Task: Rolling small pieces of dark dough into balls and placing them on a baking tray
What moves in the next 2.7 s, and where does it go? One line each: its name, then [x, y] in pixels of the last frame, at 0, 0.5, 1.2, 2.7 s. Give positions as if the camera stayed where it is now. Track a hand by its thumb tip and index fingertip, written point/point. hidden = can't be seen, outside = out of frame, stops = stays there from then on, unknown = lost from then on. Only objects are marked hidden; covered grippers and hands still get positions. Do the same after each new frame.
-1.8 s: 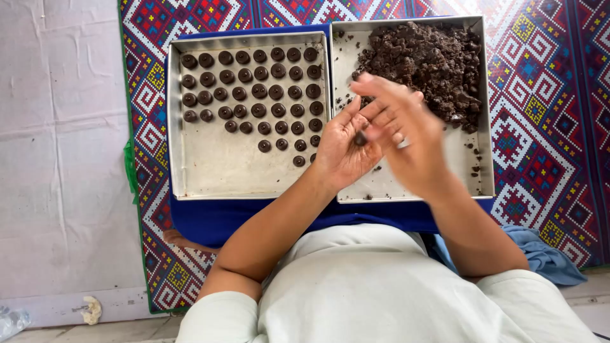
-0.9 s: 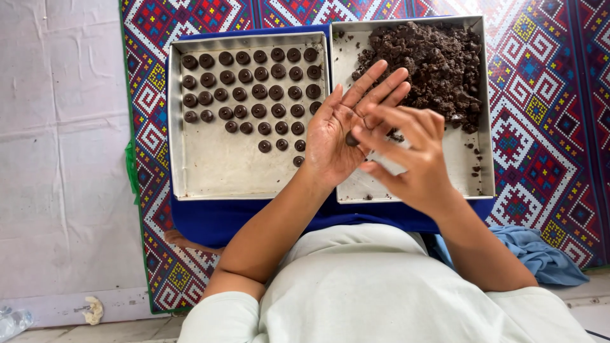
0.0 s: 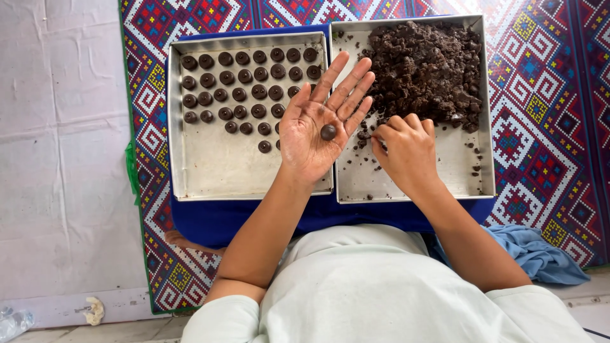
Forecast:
small dark dough ball: [328, 132] [329, 132] [334, 134] [350, 136]
left hand: [309, 85]/[345, 57] [309, 87]/[343, 58] [324, 90]/[353, 66] [315, 88]/[351, 63]
right hand: [374, 134]/[379, 139] [376, 115]/[375, 120] [349, 133]/[338, 132] [343, 147]/[350, 127]

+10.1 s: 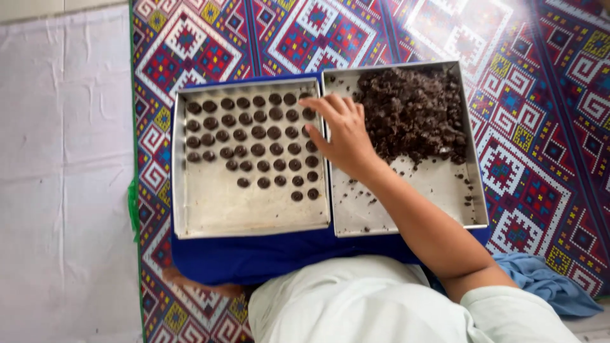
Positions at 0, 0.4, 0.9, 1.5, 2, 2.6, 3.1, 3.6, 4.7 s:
left hand: outside/[167, 330] [271, 213]/[254, 180] [325, 106]/[326, 89] [328, 123]/[337, 111] [323, 122]/[334, 112] [316, 116]/[327, 111] stops
right hand: [310, 124]/[303, 101] [370, 87]/[366, 74] [362, 120]/[350, 119] [350, 136]/[354, 136] [371, 124]/[368, 123] [426, 110]/[418, 97] [406, 143]/[408, 126] [403, 156]/[403, 143] [409, 154]/[402, 149]

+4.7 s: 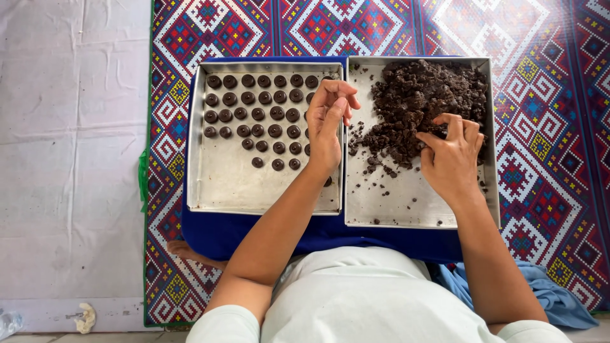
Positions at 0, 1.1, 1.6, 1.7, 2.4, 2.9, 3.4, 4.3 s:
small piece of dark dough: hidden [409, 154] [399, 155] [398, 155] [396, 158] [398, 157] stops
left hand: [342, 99]/[353, 92] [399, 142]/[400, 126] [397, 166]/[391, 153] [396, 167]/[389, 154] [391, 165]/[380, 157] [393, 163]/[389, 149] [385, 151]/[387, 142] [392, 158]/[390, 147]
right hand: [428, 149]/[421, 144] [406, 164]/[407, 143] [405, 155]/[401, 140] [404, 155]/[401, 143] [403, 154]/[405, 147] [405, 154]/[402, 146] [406, 154]/[401, 140] [400, 161]/[399, 147]

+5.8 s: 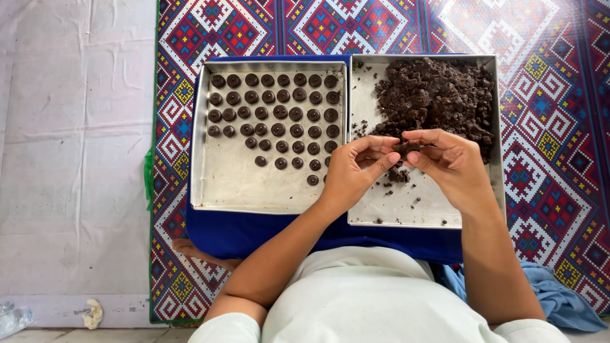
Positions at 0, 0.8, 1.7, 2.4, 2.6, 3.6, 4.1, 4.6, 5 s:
small piece of dark dough: [404, 149] [402, 155] [400, 155] [390, 158] [388, 156] hidden hidden hidden hidden
left hand: [400, 157]/[396, 142] [396, 165]/[400, 146] [398, 155]/[397, 153] [394, 112]/[428, 106] [386, 112]/[422, 108] [392, 113]/[429, 102] [384, 116]/[421, 99] [400, 124]/[437, 103] [366, 183]/[378, 127]
right hand: [407, 155]/[406, 139] [406, 154]/[405, 148] [401, 157]/[401, 146] [396, 149]/[390, 148] [413, 143]/[396, 128] [388, 179]/[394, 94] [366, 210]/[365, 126] [381, 175]/[389, 103] [380, 197]/[385, 106]

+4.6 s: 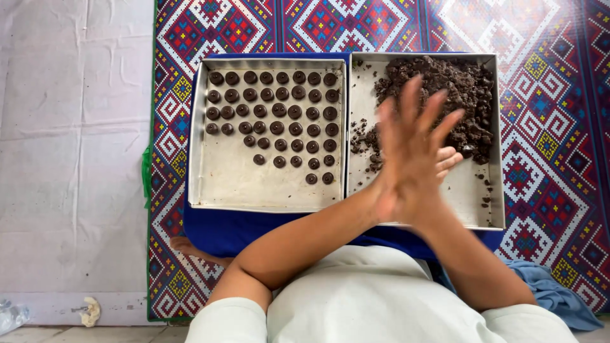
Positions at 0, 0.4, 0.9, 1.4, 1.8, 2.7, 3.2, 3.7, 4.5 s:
small piece of dark dough: hidden hidden hidden [389, 161] [380, 157] [375, 163] [377, 167] hidden hidden
left hand: [403, 127]/[440, 106] [369, 187]/[381, 131] [402, 127]/[432, 120] [386, 123]/[429, 124] [368, 116]/[415, 114] [375, 114]/[411, 102] [363, 111]/[412, 101] [400, 125]/[437, 119] [363, 141]/[414, 114]
right hand: [384, 179]/[393, 107] [383, 201]/[389, 110] [379, 193]/[390, 98] [452, 125]/[438, 128] [423, 149]/[414, 129] [387, 193]/[379, 164] [402, 196]/[383, 145] [373, 170]/[377, 97] [334, 221]/[325, 142]

